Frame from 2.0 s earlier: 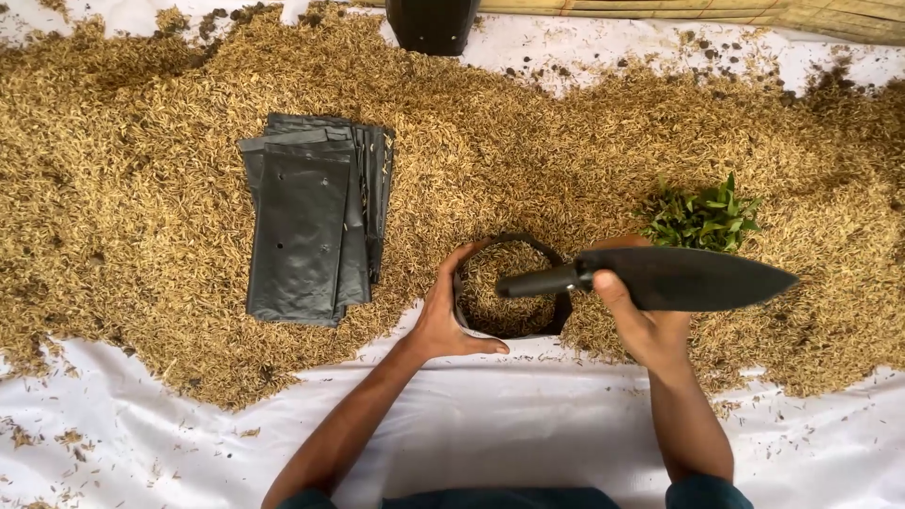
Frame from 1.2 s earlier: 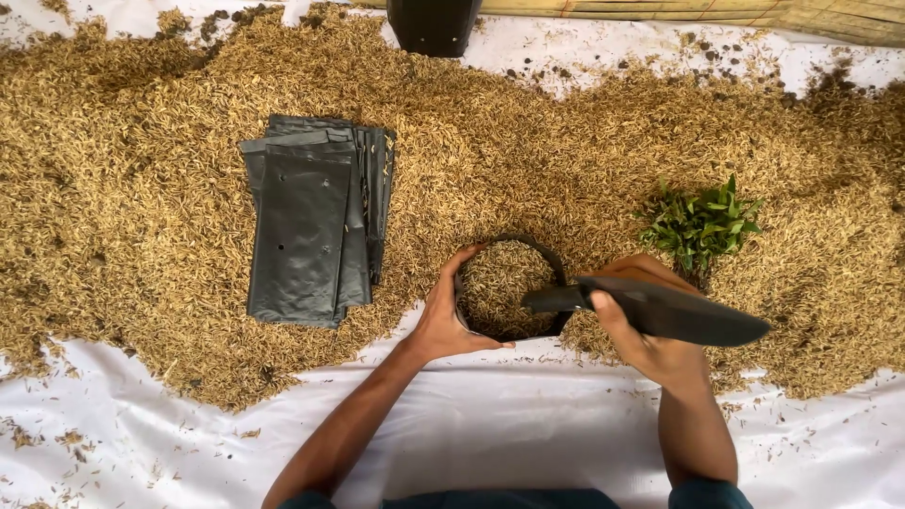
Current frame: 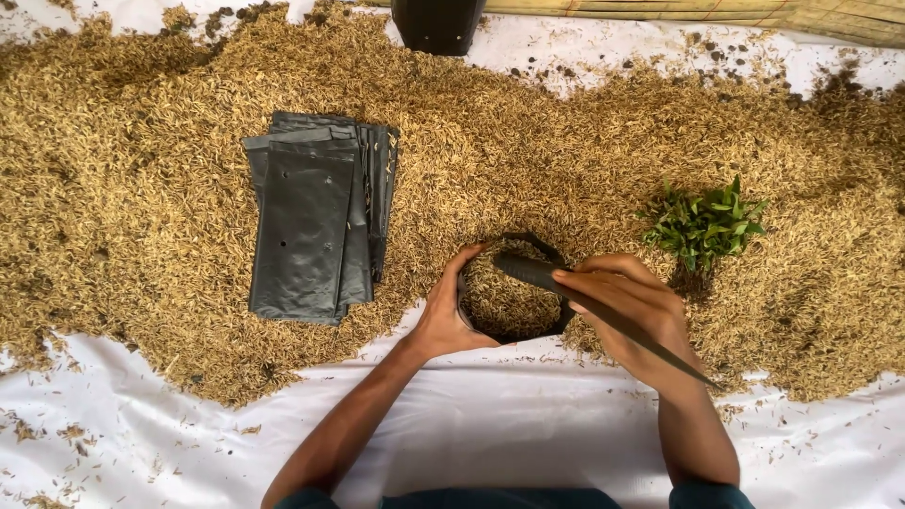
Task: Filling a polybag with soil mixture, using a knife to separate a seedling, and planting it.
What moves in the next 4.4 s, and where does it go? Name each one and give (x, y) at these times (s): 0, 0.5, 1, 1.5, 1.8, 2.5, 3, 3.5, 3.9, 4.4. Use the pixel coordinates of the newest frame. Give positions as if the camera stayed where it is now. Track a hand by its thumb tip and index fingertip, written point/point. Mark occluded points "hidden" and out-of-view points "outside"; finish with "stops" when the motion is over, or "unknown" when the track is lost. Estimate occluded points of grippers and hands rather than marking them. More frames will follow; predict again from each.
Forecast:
black garden trowel: (601, 311) (597, 343) (630, 354) (667, 296) (666, 293) (670, 280) (612, 299) (574, 323) (589, 339) (601, 368)
right hand: (573, 306)/(561, 287) (570, 340)/(549, 321) (603, 349)/(576, 322) (627, 302)/(624, 304) (627, 299)/(630, 296) (632, 271)/(616, 274) (583, 294)/(566, 295) (560, 314)/(533, 300) (559, 330)/(535, 317) (568, 358)/(549, 332)

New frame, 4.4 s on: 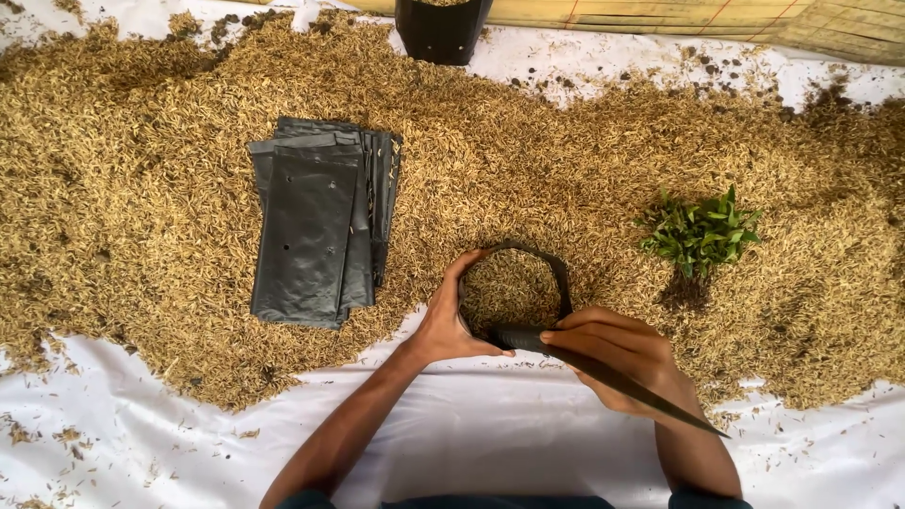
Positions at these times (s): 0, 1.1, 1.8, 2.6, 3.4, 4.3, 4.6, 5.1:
black garden trowel: (601, 372) (597, 335) (602, 362) (626, 329) (619, 60) (517, 85) (553, 87) (661, 63)
right hand: (569, 362)/(549, 336) (573, 328)/(561, 312) (567, 340)/(560, 328) (578, 311)/(581, 301) (603, 140)/(617, 108) (545, 114)/(533, 107) (567, 88)/(574, 88) (680, 52)/(697, 61)

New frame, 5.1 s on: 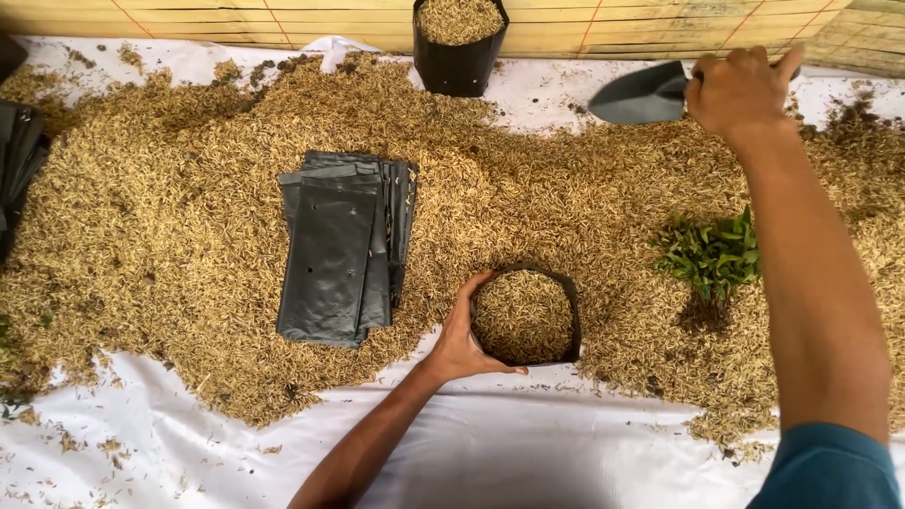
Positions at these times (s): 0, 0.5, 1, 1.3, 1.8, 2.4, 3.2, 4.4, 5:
black garden trowel: (667, 93) (579, 129) (597, 127) (633, 106) (519, 133) (578, 122) (611, 165) (570, 265) (698, 162)
right hand: (686, 82)/(704, 90) (596, 133)/(594, 145) (611, 131)/(621, 116) (646, 100)/(675, 121) (534, 142)/(539, 142) (596, 127)/(603, 136) (630, 156)/(635, 168) (580, 248)/(583, 221) (716, 146)/(729, 156)

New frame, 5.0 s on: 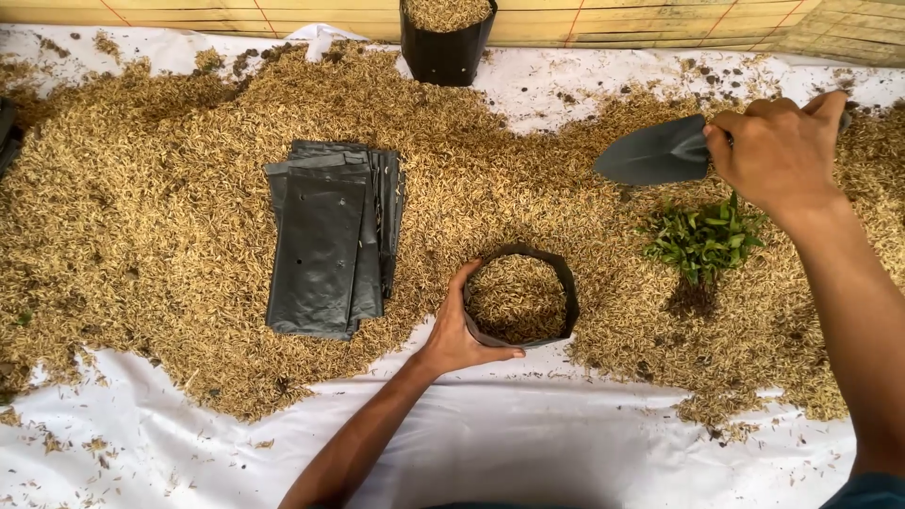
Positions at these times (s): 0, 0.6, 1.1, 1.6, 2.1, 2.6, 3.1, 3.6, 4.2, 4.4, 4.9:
black garden trowel: (686, 148) (597, 179) (616, 180) (571, 256) (653, 176) (656, 153) (627, 160) (589, 164) (620, 163) (606, 207) (600, 229)
open black polybag of soil mix: (520, 297) (520, 295) (520, 297) (521, 300) (521, 297) (520, 296) (525, 274) stops
left hand: (516, 353)/(474, 262) (515, 354)/(474, 265) (515, 354)/(473, 263) (515, 355)/(475, 263) (515, 354)/(475, 262) (513, 343)/(476, 259) (520, 327)/(479, 240) (519, 330)/(481, 240) (525, 327)/(479, 236) (526, 325)/(481, 236) (520, 323)/(486, 228)
right hand: (704, 133)/(717, 142) (616, 171)/(619, 171) (633, 174)/(632, 163) (578, 252)/(593, 233) (675, 162)/(684, 148) (668, 143)/(685, 137) (641, 154)/(653, 140) (606, 159)/(606, 160) (642, 157)/(645, 144) (632, 200)/(625, 196) (615, 225)/(631, 200)

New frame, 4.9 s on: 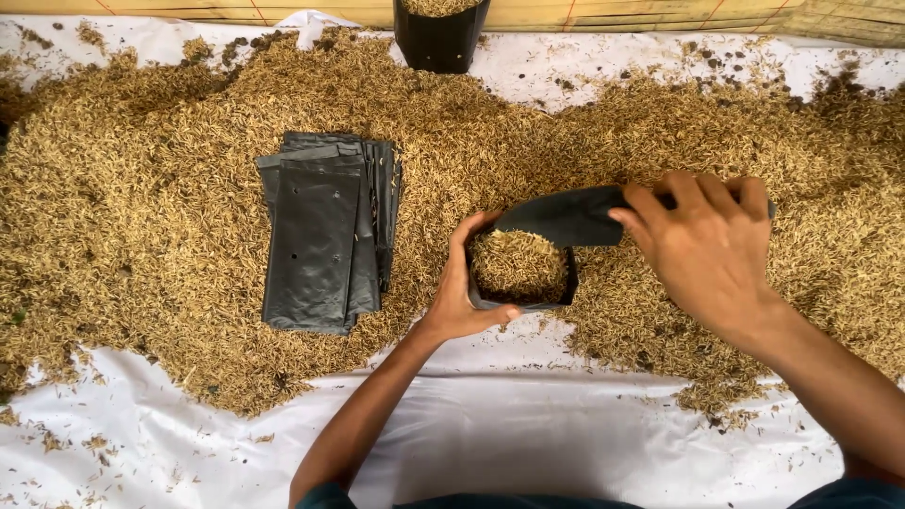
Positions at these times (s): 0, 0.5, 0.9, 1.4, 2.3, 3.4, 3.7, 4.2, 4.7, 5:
black garden trowel: (597, 215) (664, 156) (648, 205) (675, 213) (668, 207) (676, 237) (691, 236) (673, 240) (651, 259) (638, 264)
left hand: (516, 312)/(481, 216) (502, 227)/(510, 205) (503, 221)/(508, 210) (478, 237)/(500, 232) (484, 234)/(506, 222) (495, 236)/(519, 219) (487, 229)/(504, 202) (484, 228)/(496, 194) stops
right hand: (613, 211)/(629, 185) (620, 200)/(616, 180) (604, 225)/(605, 217) (628, 216)/(622, 202) (620, 204)/(610, 218) (633, 244)/(627, 268) (642, 239)/(633, 262) (628, 247)/(624, 245) (610, 254)/(612, 255) (604, 251)/(606, 263)

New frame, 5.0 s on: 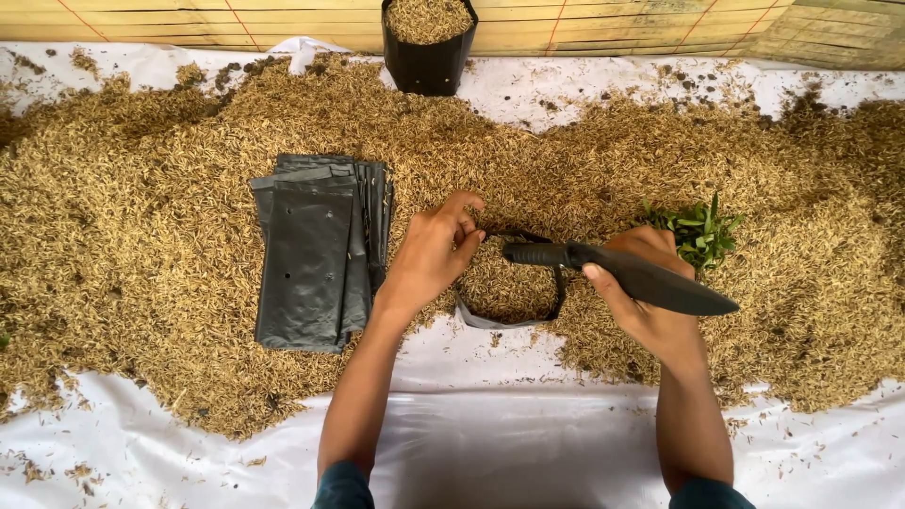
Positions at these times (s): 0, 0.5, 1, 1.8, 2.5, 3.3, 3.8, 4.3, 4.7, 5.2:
black garden trowel: (622, 274) (584, 290) (589, 305) (621, 281) (626, 241) (663, 212) (629, 213) (650, 213) (592, 195) (596, 180)
right hand: (589, 262)/(591, 274) (561, 283)/(563, 295) (559, 303)/(565, 316) (586, 280)/(592, 292) (586, 246)/(582, 265) (641, 244)/(636, 215) (671, 223)/(664, 198) (701, 219)/(668, 205) (612, 206)/(614, 196) (627, 182)/(624, 171)

